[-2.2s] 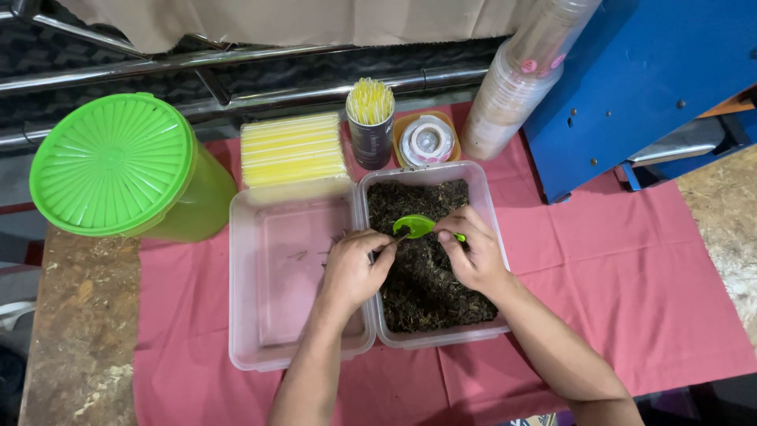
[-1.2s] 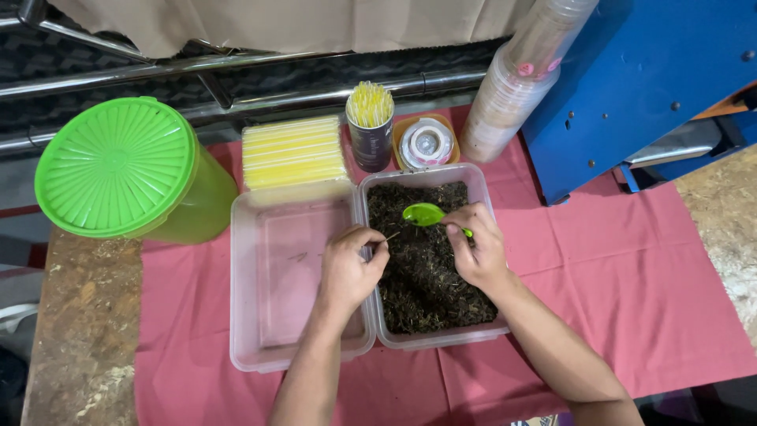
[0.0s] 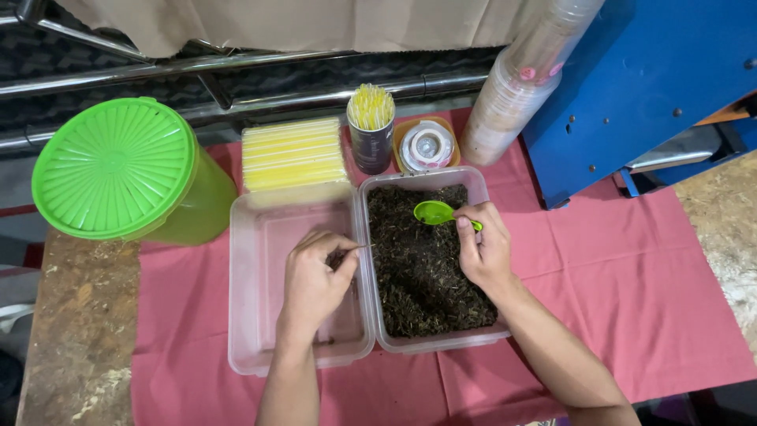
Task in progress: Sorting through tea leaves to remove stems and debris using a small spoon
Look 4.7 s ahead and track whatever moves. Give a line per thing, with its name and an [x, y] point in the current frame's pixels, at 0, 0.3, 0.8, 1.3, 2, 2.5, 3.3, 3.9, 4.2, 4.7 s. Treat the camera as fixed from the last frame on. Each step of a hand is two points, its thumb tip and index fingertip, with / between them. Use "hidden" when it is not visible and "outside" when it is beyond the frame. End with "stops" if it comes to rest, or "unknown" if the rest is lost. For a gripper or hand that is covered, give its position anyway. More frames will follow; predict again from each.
green plastic spoon: [444, 214] [443, 214] [443, 215] [456, 214] [451, 226] [448, 223] [449, 225] [432, 241] stops
long thin tea stem: [363, 246] [363, 247] [352, 254] [339, 254] hidden hidden hidden hidden hidden hidden
left hand: [354, 252]/[358, 248] [353, 252]/[355, 248] [349, 258]/[353, 250] [333, 265]/[333, 266] [376, 262]/[379, 241] [374, 264]/[375, 244] [373, 258]/[373, 240] [395, 270]/[395, 249] [398, 265]/[392, 259] [392, 258]/[389, 261]
right hand: [463, 216]/[453, 215] [464, 215]/[452, 215] [463, 215]/[453, 215] [478, 210]/[466, 212] [468, 213]/[460, 220] [461, 216]/[453, 221] [470, 208]/[461, 213] [454, 226]/[444, 234] [454, 231]/[443, 242] [457, 231]/[445, 238]

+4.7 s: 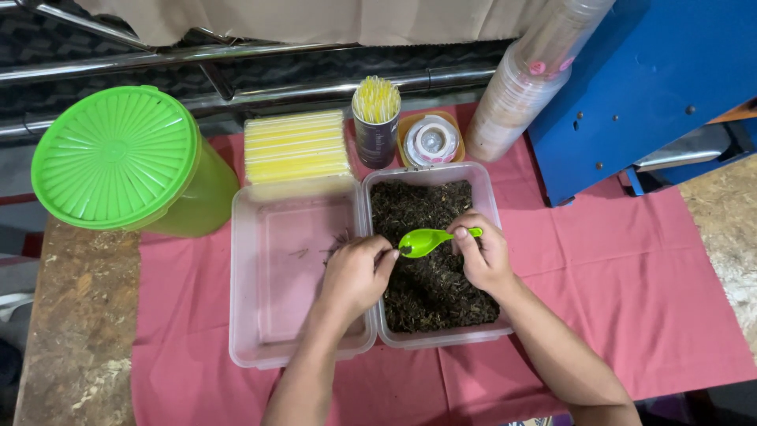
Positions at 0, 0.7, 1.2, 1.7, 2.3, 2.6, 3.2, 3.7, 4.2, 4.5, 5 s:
green plastic spoon: [435, 239] [443, 213] [440, 209] [439, 211] [439, 199] [435, 191] [426, 201] [403, 202] [424, 185] [428, 197] [440, 203]
small tea stem: [400, 252] [379, 240] [380, 243] [387, 244] hidden hidden hidden hidden hidden hidden hidden
left hand: [396, 253]/[392, 255] [369, 245]/[372, 239] [370, 246]/[372, 242] [382, 250]/[385, 243] [349, 254]/[347, 257] [374, 267]/[364, 239] [370, 268]/[364, 230] stops
right hand: [462, 226]/[450, 232] [463, 225]/[450, 223] [459, 222]/[447, 220] [458, 222]/[444, 219] [459, 212]/[444, 203] [451, 212]/[439, 197] [440, 226]/[431, 212] [420, 226]/[410, 215] [432, 204]/[425, 190] [430, 196]/[420, 194] [451, 203]/[437, 202]

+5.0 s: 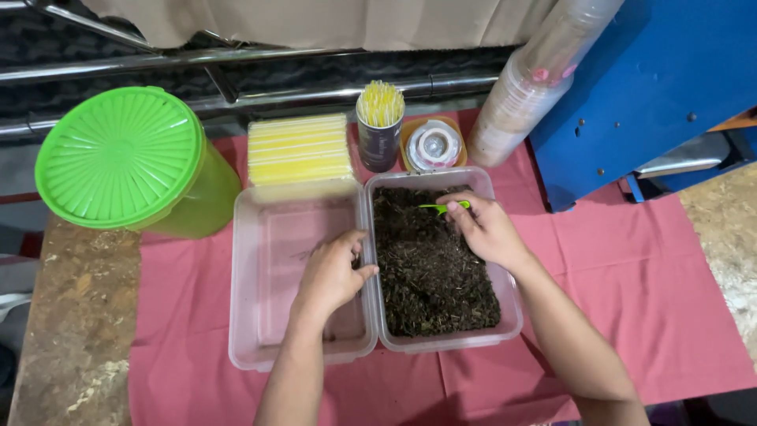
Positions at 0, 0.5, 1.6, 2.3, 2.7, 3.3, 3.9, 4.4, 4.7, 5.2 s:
green plastic spoon: [442, 207] [435, 220] [453, 217] [448, 196] [427, 207] [433, 223] [433, 233] [444, 223] [432, 225] [437, 227]
right hand: [453, 207]/[439, 206] [453, 224]/[438, 218] [466, 212]/[454, 210] [460, 210]/[449, 196] [443, 218]/[429, 206] [453, 231]/[437, 221] [454, 238]/[438, 230] [464, 223]/[450, 216] [451, 224]/[439, 218] [459, 219]/[445, 217]

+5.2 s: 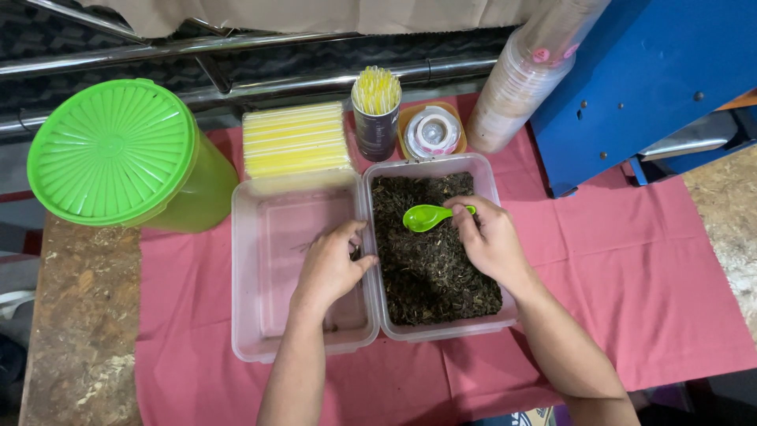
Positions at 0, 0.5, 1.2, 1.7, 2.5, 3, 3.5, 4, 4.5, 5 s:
green plastic spoon: [436, 215] [438, 216] [438, 215] [444, 213] [421, 224] [420, 221] [441, 200] [455, 213] [437, 219] [446, 211]
short dark tea stem: hidden hidden [409, 228] [416, 222] [389, 227] [385, 227] [364, 225] hidden hidden hidden
left hand: [370, 261]/[366, 227] [371, 261]/[366, 227] [371, 262]/[367, 227] [371, 260]/[366, 227] [389, 232]/[383, 236] [384, 234]/[383, 237] [365, 229]/[369, 227] [345, 230]/[356, 236] [353, 240]/[349, 237] [344, 245]/[338, 243]
right hand: [459, 207]/[444, 205] [463, 202]/[448, 205] [463, 199]/[448, 205] [474, 197]/[458, 200] [453, 218]/[436, 215] [451, 215]/[435, 212] [464, 200]/[455, 191] [467, 195]/[463, 193] [441, 216]/[440, 211] [453, 208]/[448, 203]

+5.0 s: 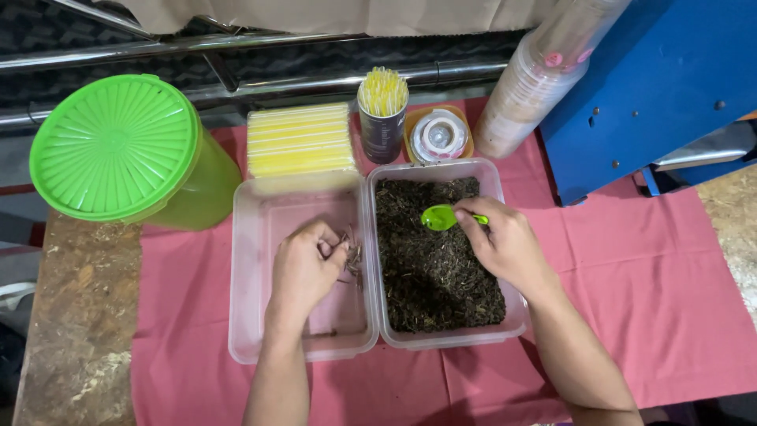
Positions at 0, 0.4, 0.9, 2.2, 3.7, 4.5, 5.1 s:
green plastic spoon: [450, 217] [444, 203] [425, 208] [444, 215] [431, 231] [424, 240] [450, 210]
tiny brown tea stem: hidden hidden hidden [423, 228] [398, 244] [378, 243] hidden
left hand: [344, 249]/[338, 246] [364, 266]/[357, 249] [377, 277]/[369, 234] [376, 273]/[370, 235] [391, 245]/[390, 251] [376, 247]/[376, 245] [375, 251]/[378, 249]
right hand: [457, 213]/[452, 209] [458, 211]/[446, 199] [438, 219]/[426, 205] [456, 206]/[448, 205] [453, 220]/[441, 222] [432, 231]/[423, 230] [460, 211]/[454, 207]

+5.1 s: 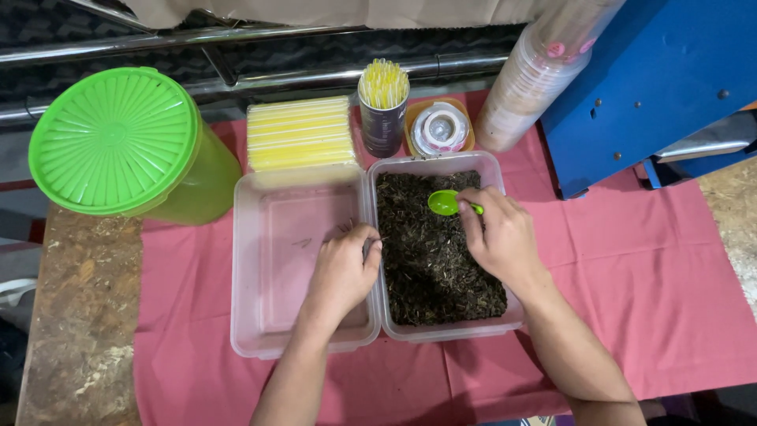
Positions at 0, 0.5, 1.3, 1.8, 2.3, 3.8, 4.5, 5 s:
green plastic spoon: [452, 204] [445, 199] [442, 196] [441, 193] [446, 195] [472, 207] [472, 207] [439, 222]
left hand: [377, 245]/[380, 243] [363, 239]/[370, 238] [338, 250]/[339, 245] [382, 268]/[370, 228] [380, 269]/[372, 229] [374, 260]/[372, 233] stops
right hand: [462, 204]/[455, 201] [460, 204]/[450, 195] [459, 204]/[448, 195] [455, 202]/[444, 192] [459, 200]/[449, 192] [483, 190]/[476, 194] [488, 187]/[479, 194] [461, 202]/[449, 208]

